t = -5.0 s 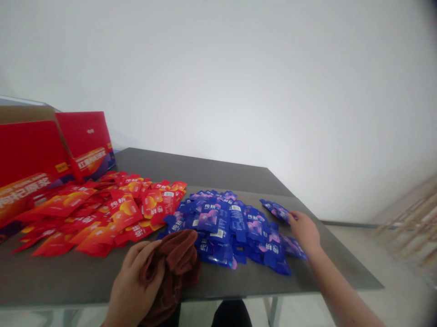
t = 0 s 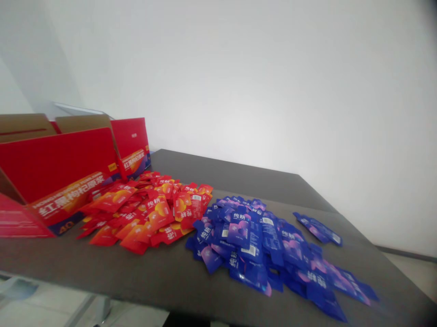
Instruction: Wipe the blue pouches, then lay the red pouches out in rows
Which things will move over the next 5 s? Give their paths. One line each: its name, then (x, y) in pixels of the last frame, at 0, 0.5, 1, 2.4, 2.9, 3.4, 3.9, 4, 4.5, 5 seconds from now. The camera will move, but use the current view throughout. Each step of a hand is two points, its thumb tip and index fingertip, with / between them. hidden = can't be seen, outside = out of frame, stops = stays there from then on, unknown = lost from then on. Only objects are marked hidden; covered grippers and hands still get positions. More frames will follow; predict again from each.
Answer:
brown cloth: hidden hidden (124, 258) (231, 231) (244, 241) (242, 239) (237, 226) (249, 222) (229, 203) (271, 287)
blue pouch: hidden hidden (119, 194) (356, 254) (293, 234) (289, 236) stops
blue pouch: (321, 229) (321, 229) (321, 229) (321, 229) (321, 229) (315, 226) (328, 214) (304, 217) (284, 229) (325, 216)

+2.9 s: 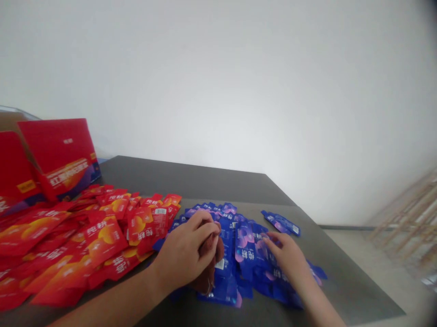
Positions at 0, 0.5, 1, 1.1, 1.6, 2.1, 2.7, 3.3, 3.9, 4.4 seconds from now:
brown cloth: (208, 259) (205, 258) (196, 248) (207, 242) (189, 220) (230, 318) (195, 232) (192, 239) (191, 239) (214, 240)
blue pouch: (283, 223) (280, 222) (287, 212) (267, 220) (238, 248) (268, 235) (288, 241) (245, 243) (243, 245) hidden
blue pouch: (277, 227) (277, 227) (277, 227) (277, 227) (277, 227) (277, 227) (277, 227) (277, 227) (279, 216) (242, 229)
left hand: (213, 240)/(220, 237) (208, 233)/(215, 229) (197, 220)/(204, 213) (205, 219)/(211, 208) (214, 237)/(240, 222) (240, 236)/(242, 216) (197, 213)/(198, 211) (192, 231)/(195, 228) (190, 230)/(194, 226) (251, 291)/(253, 282)
right hand: (267, 236)/(266, 235) (287, 230)/(289, 227) (297, 224)/(292, 218) (278, 232)/(273, 225) (254, 254)/(245, 237) (260, 231)/(245, 224) (288, 241)/(280, 238) (254, 234)/(257, 225) (279, 220)/(282, 221) (250, 252)/(238, 241)

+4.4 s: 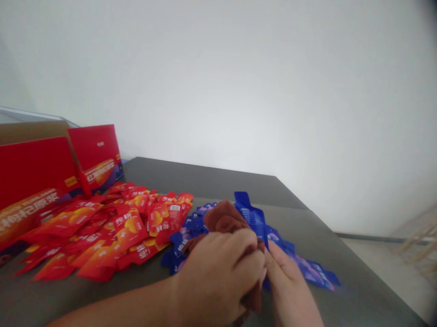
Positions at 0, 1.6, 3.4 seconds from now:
brown cloth: (225, 232) (175, 290) (209, 256)
blue pouch: (251, 223) (302, 277) hidden
pile of blue pouches: (242, 243) (242, 243) (261, 221)
left hand: (258, 276)/(261, 269) (176, 277)/(188, 255) (214, 220)/(211, 218)
right hand: (258, 245)/(247, 236) (302, 286)/(295, 277) (250, 290)/(249, 296)

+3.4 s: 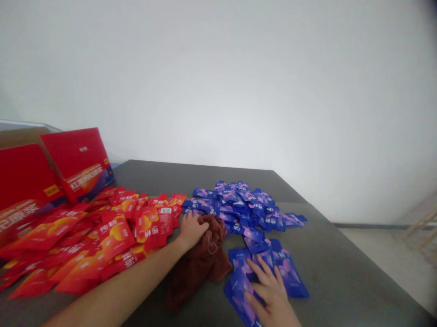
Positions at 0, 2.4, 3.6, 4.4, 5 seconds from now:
brown cloth: (201, 259) (137, 177) stops
pile of red pouches: (96, 236) (96, 236) (96, 236) (96, 236) (112, 233)
left hand: (207, 220)/(205, 219) (183, 227)/(186, 205) (159, 280)/(174, 254) (77, 247)/(75, 226) (112, 241)/(111, 222)

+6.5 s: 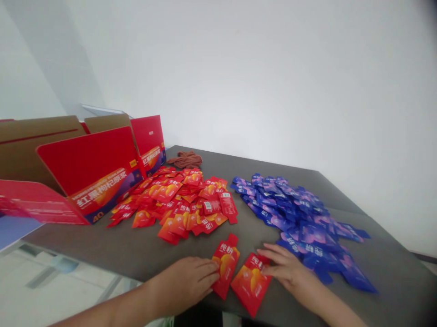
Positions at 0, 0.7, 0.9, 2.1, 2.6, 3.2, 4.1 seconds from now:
pile of red pouches: (176, 200) (176, 198) (178, 196) (174, 191) (178, 188) (179, 187) (182, 182)
red pouch: (225, 265) (221, 266) (217, 263) (216, 259) (204, 242) (203, 242) (166, 243)
red pouch: (251, 282) (244, 274) (239, 266) (236, 260) (223, 242) (221, 240) (179, 248)
left hand: (212, 289)/(220, 279) (196, 242)/(209, 226) (199, 226)/(210, 218) (210, 209)/(216, 198) (200, 206)/(207, 201) (163, 215)/(160, 198) (159, 253)/(173, 238)
right hand: (270, 273)/(259, 275) (236, 303)/(227, 271) (226, 298)/(215, 268) (223, 291)/(214, 263) (210, 267)/(204, 247) (208, 266)/(202, 246) (165, 267)/(169, 235)

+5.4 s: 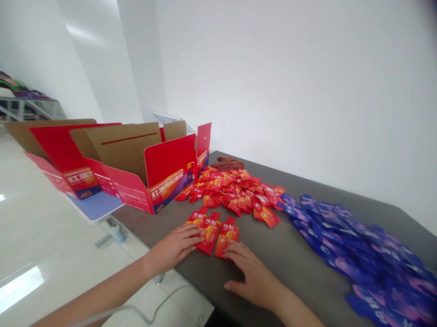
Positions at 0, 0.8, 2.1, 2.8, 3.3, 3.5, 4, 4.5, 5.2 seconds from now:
red pouch: (266, 215) (268, 237) (249, 252) stops
red pouch: hidden (261, 211) (265, 225) (268, 256) (268, 259) stops
red pouch: hidden hidden hidden hidden (267, 194) (266, 194) (253, 238) (279, 276) (289, 266)
left hand: (194, 246)/(206, 242) (194, 247)/(203, 240) (193, 247)/(203, 241) (193, 246)/(203, 238) (190, 244)/(199, 234) (189, 243)/(198, 233) (239, 253)/(247, 249) (260, 250)/(261, 254) (210, 228)/(214, 226)
right hand: (227, 290)/(222, 258) (260, 259)/(257, 249) (260, 251)/(264, 235) (264, 280)/(267, 257) (257, 207)/(258, 201) (264, 203)/(264, 198) (283, 245)/(277, 238) (286, 291)/(276, 303) (301, 277)/(294, 314)

